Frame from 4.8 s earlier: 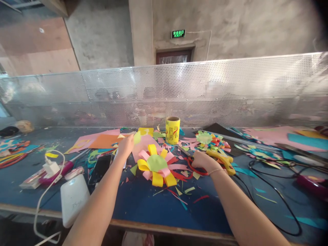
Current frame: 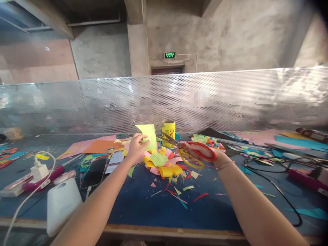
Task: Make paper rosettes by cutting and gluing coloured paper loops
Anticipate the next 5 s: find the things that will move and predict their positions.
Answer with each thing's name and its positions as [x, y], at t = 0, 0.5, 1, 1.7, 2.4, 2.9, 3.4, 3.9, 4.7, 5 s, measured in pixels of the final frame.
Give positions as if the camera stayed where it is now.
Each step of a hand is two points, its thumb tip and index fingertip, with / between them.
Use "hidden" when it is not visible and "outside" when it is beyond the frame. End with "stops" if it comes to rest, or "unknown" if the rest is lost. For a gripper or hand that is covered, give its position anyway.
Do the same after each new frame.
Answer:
light green paper sheet: [148, 136] [155, 142] [144, 139] [137, 129] [164, 133] [162, 134] [146, 132] [143, 134] [138, 130] [139, 129]
red and yellow handled scissors: hidden [181, 150] hidden hidden [180, 139] [181, 139] [193, 141] [191, 140] [181, 144] [173, 150]
left hand: [148, 141]/[149, 138] [153, 144]/[153, 141] [142, 140]/[143, 141] [134, 139]/[134, 127] [156, 146]/[164, 137] [154, 144]/[160, 137] [144, 140]/[139, 134] [142, 140]/[141, 141] [142, 139]/[138, 140] [146, 138]/[142, 139]

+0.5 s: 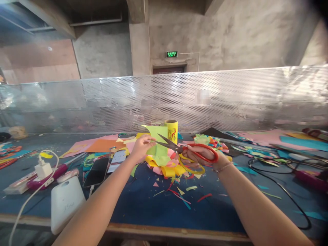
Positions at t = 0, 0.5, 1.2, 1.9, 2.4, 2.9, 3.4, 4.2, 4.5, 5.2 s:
light green paper sheet: [158, 141] [147, 139] [139, 128] [167, 133] [165, 134] [149, 132] [145, 133] [140, 129] [141, 129] [148, 130]
red and yellow handled scissors: [184, 150] hidden hidden [184, 139] [185, 139] [196, 141] [194, 140] [184, 144] [176, 150] [172, 149]
left hand: [155, 143]/[155, 141] [145, 140]/[145, 140] [136, 138]/[136, 126] [159, 145]/[167, 136] [157, 144]/[163, 137] [147, 139]/[141, 134] [144, 139]/[143, 141] [145, 139]/[141, 139] [148, 138]/[145, 138] [155, 140]/[153, 140]

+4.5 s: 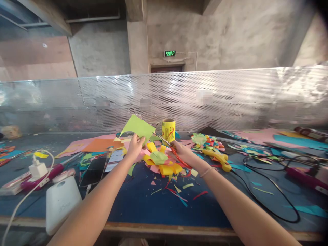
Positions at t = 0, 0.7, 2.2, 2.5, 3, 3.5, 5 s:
light green paper sheet: [139, 128] [145, 129] [149, 129] [149, 132] [151, 136] [151, 136] [155, 145]
left hand: [145, 137]/[142, 137] [153, 139]/[151, 138] [153, 138]/[153, 140] [150, 135]/[148, 141] [152, 136]/[145, 144] [151, 136]/[145, 143] [159, 142]/[153, 151]
right hand: [167, 152]/[170, 149] [164, 150]/[168, 148] [162, 148]/[167, 153] [161, 149]/[169, 154] [161, 149]/[167, 155] stops

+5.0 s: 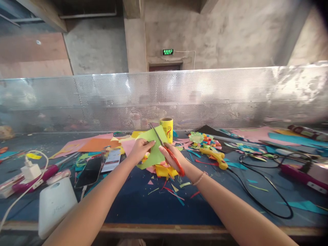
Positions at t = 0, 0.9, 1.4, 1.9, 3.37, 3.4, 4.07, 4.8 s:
light green paper sheet: [153, 144] [151, 149] [131, 140] [131, 144] [125, 149] stops
red and yellow handled scissors: [166, 148] [167, 147] [185, 143] [183, 148] [180, 146] [180, 146] [175, 139] [168, 144]
light green paper strip: hidden hidden [180, 158] [180, 158] [171, 144] [171, 144] [167, 135] [155, 141]
left hand: [157, 141]/[151, 150] [158, 144]/[151, 152] [130, 134]/[128, 136] [136, 139]/[133, 136] [150, 151]/[152, 150] [150, 151]/[152, 150] [155, 149]/[155, 148] [149, 138]/[150, 138]
right hand: [159, 147]/[163, 153] [160, 145]/[165, 154] [179, 141]/[182, 140] [178, 146]/[182, 146] [182, 149]/[179, 142] [182, 149]/[180, 142] [169, 143]/[173, 137] [165, 149]/[166, 141]

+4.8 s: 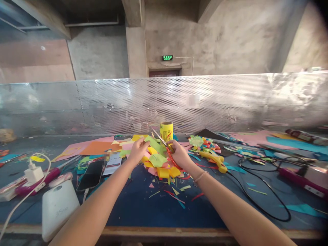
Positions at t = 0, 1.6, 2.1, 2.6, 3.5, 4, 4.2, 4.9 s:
red and yellow handled scissors: [168, 148] [185, 167] stops
light green paper strip: [155, 145] [144, 142] [144, 140] [146, 141] [151, 147] stops
yellow glue gun: [215, 159] [215, 159] hidden hidden [175, 138] stops
left hand: [150, 142]/[150, 142] [144, 141]/[142, 140] [144, 139]/[143, 139] [146, 140]/[144, 141] [152, 146]/[150, 149] stops
right hand: [166, 152]/[166, 145] [216, 159]/[215, 157] unknown

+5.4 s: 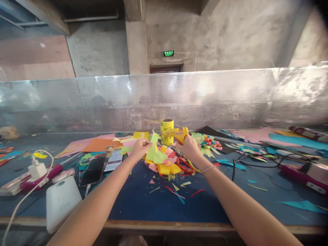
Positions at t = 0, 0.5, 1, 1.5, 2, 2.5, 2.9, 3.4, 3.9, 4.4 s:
light green paper strip: [153, 146] [153, 145] [152, 142] [148, 141] [145, 139] [144, 139] [144, 136] stops
yellow glue gun: [177, 135] [178, 134] [178, 134] [183, 132] [177, 136] [175, 139] [174, 137] [172, 140] stops
left hand: [153, 144]/[152, 146] [153, 143]/[152, 146] [152, 142]/[150, 143] [149, 139]/[147, 140] [145, 137]/[144, 138] stops
right hand: [177, 143]/[179, 139] [177, 142]/[180, 139] [176, 141]/[181, 137] [180, 138]/[185, 135] [176, 141]/[180, 140] [175, 139]/[181, 146] [171, 144]/[177, 141] [171, 147]/[174, 143] unknown

